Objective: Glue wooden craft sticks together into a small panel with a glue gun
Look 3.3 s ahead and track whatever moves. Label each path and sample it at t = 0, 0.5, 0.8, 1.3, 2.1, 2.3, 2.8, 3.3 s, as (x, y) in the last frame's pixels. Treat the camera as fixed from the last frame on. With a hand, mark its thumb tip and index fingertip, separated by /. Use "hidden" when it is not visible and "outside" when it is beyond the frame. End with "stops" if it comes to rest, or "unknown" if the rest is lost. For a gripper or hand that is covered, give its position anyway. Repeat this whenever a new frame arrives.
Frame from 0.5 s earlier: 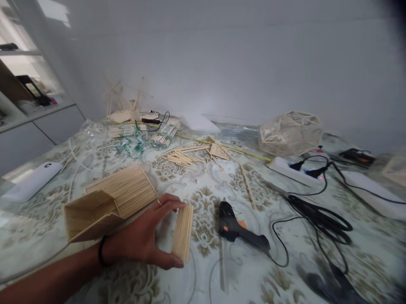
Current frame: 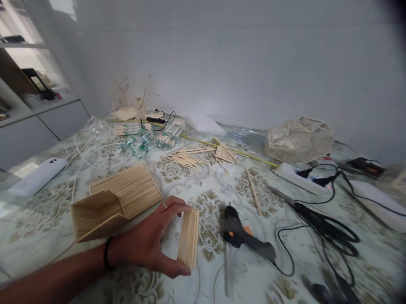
small panel of wooden sticks: (188, 239) (189, 251) (189, 242) (190, 248) (188, 274) (187, 271) (191, 256) (189, 254)
single wooden craft stick: hidden hidden hidden (219, 198) (229, 239) (242, 236) (239, 247) (225, 260)
left hand: (189, 282)/(194, 213) (182, 298)/(196, 219) (183, 286)/(192, 212) (184, 284)/(197, 218) outside/(201, 243) outside/(196, 236) (180, 283)/(200, 228) (179, 282)/(197, 224)

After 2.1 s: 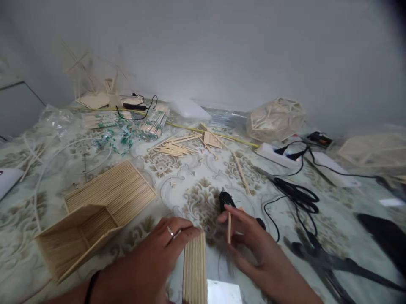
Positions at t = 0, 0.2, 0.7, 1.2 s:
small panel of wooden sticks: (195, 270) (194, 268) (196, 253) (193, 251)
single wooden craft stick: (229, 227) (241, 222) (243, 236) (233, 254)
left hand: outside/(203, 237) outside/(198, 231) (187, 280)/(202, 225) (186, 280)/(197, 220)
right hand: (228, 242)/(222, 209) (233, 235)/(228, 205) (235, 258)/(230, 217) outside/(224, 210)

